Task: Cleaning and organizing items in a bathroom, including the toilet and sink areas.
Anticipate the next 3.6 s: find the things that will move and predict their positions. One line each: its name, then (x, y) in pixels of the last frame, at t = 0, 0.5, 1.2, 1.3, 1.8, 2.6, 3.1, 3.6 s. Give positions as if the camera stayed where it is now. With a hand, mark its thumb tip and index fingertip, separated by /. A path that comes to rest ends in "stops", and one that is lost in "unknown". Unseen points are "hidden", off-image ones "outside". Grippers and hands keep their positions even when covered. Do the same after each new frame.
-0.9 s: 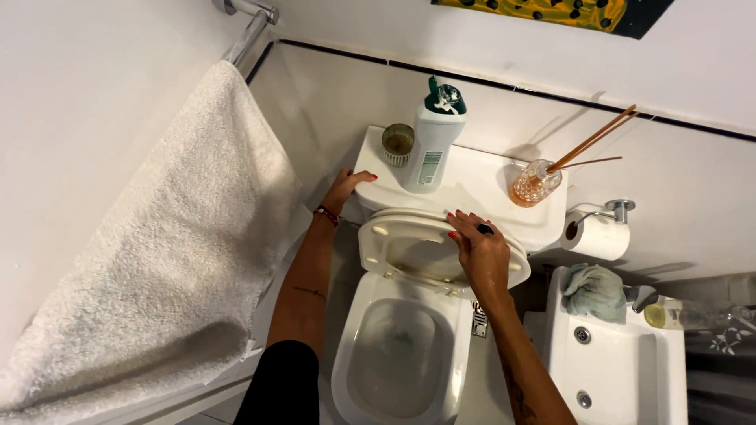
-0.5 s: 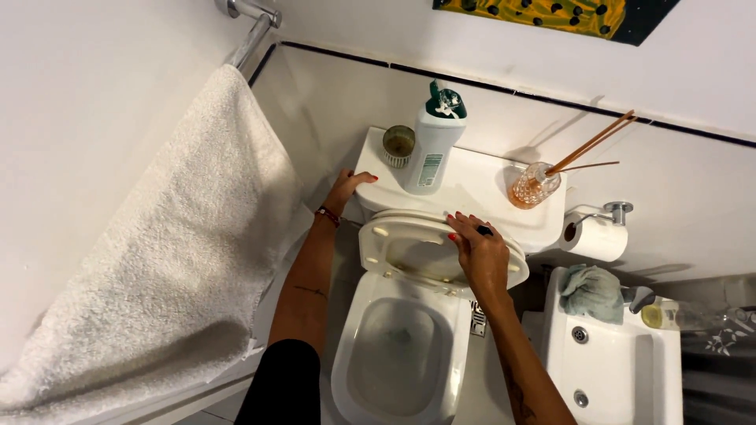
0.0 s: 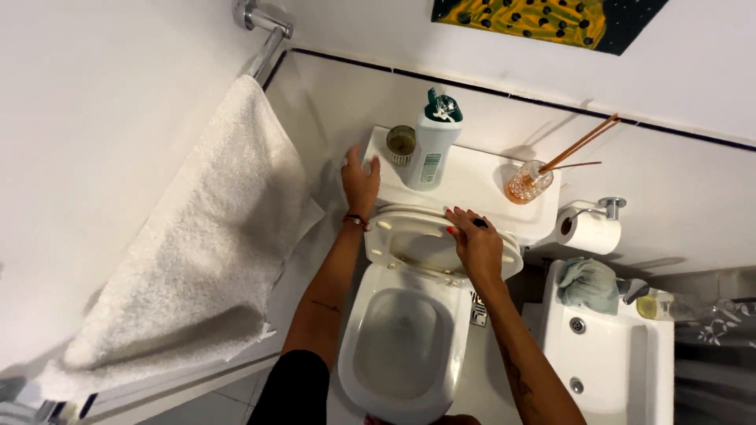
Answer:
white cleaner bottle with green cap: (433, 144) (440, 147) (563, 243) (565, 265) (561, 338) outside outside outside
left hand: (374, 157)/(358, 146) (466, 142)/(440, 107) (660, 234)/(619, 162) (641, 247)/(605, 185) (646, 319)/(633, 254) outside unknown
right hand: (451, 228)/(447, 214) (467, 229)/(475, 193) (566, 284)/(593, 225) (617, 296)/(594, 264) (652, 371)/(610, 323) outside unknown

